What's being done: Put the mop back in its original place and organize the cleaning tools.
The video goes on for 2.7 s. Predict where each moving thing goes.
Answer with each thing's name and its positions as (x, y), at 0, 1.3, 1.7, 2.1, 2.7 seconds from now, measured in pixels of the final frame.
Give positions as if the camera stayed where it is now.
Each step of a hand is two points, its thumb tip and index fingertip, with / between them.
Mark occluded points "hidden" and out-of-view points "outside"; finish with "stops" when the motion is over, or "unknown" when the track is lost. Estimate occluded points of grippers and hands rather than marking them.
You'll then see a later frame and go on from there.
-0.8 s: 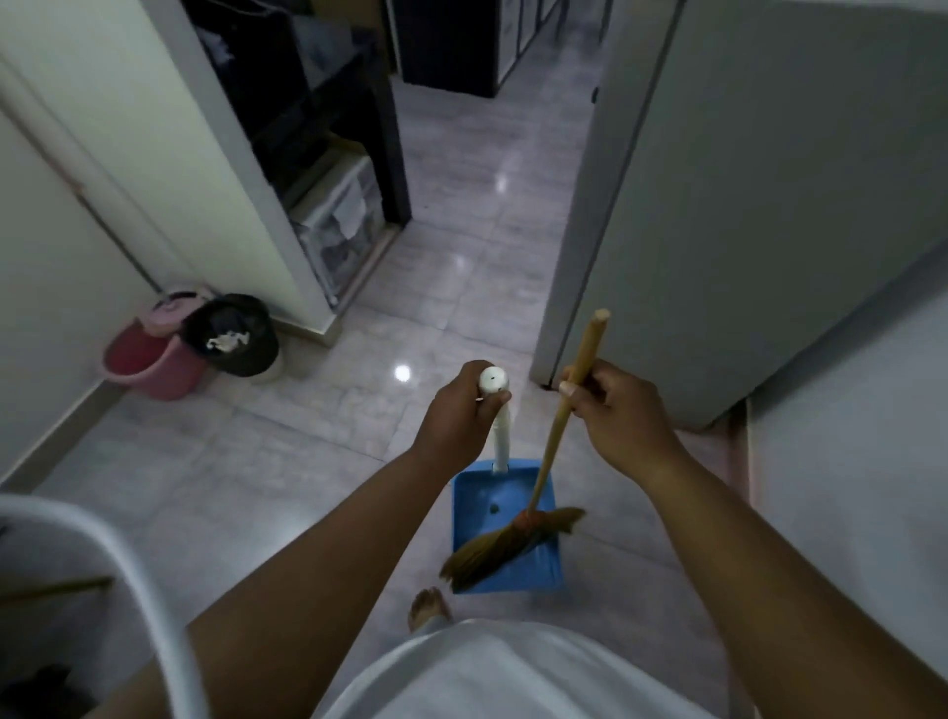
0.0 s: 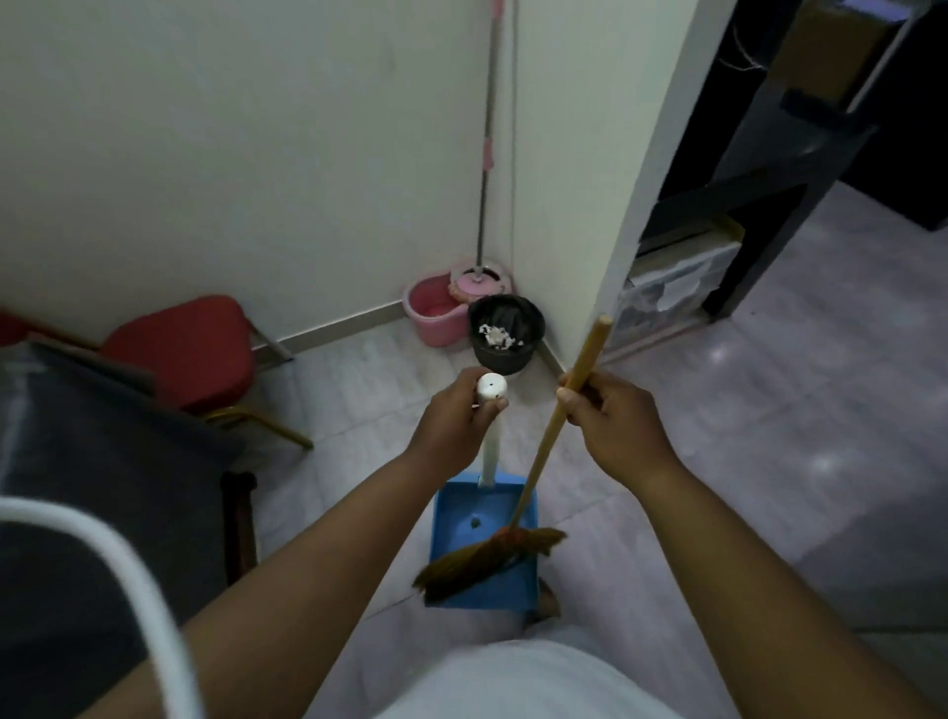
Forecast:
blue dustpan with white handle: (486, 513) (288, 258) (307, 213) (322, 207) (327, 224)
broom with wooden handle: (539, 463) (314, 218) (326, 182) (341, 187) (341, 200)
left hand: (502, 398)/(494, 381) (274, 192)/(269, 189) (299, 179)/(291, 177) (315, 193)/(308, 191) (323, 205)/(316, 204)
right hand: (562, 389)/(559, 386) (315, 163)/(313, 161) (327, 149)/(325, 149) (346, 166)/(344, 168) (344, 178)/(344, 182)

